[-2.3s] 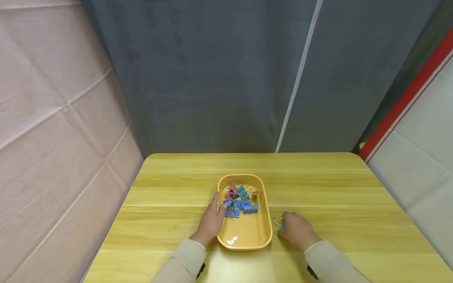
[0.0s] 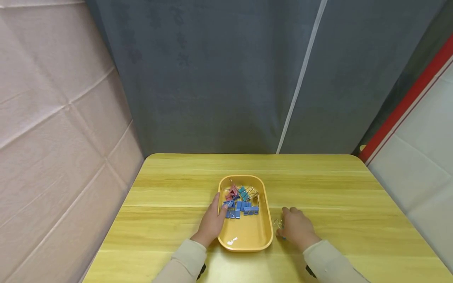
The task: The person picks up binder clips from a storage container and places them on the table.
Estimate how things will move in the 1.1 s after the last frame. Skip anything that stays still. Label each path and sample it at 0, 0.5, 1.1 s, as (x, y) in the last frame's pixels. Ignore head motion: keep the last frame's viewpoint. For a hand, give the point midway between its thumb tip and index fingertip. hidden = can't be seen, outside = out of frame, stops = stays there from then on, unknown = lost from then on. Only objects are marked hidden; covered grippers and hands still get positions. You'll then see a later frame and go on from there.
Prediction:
right hand: (282, 225) (281, 209) (275, 201)

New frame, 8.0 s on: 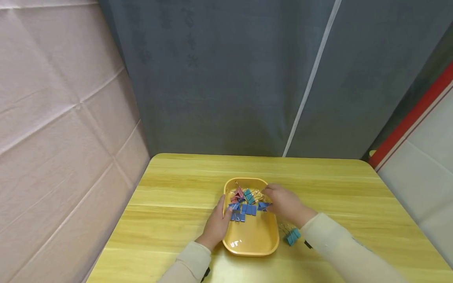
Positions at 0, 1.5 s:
blue binder clip: (264, 207) (294, 215)
right hand: (266, 202) (297, 212)

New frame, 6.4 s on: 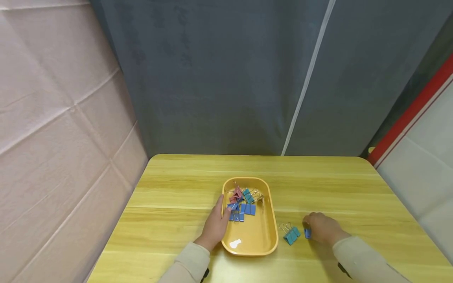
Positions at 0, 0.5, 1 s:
right hand: (308, 232) (308, 226) (302, 216)

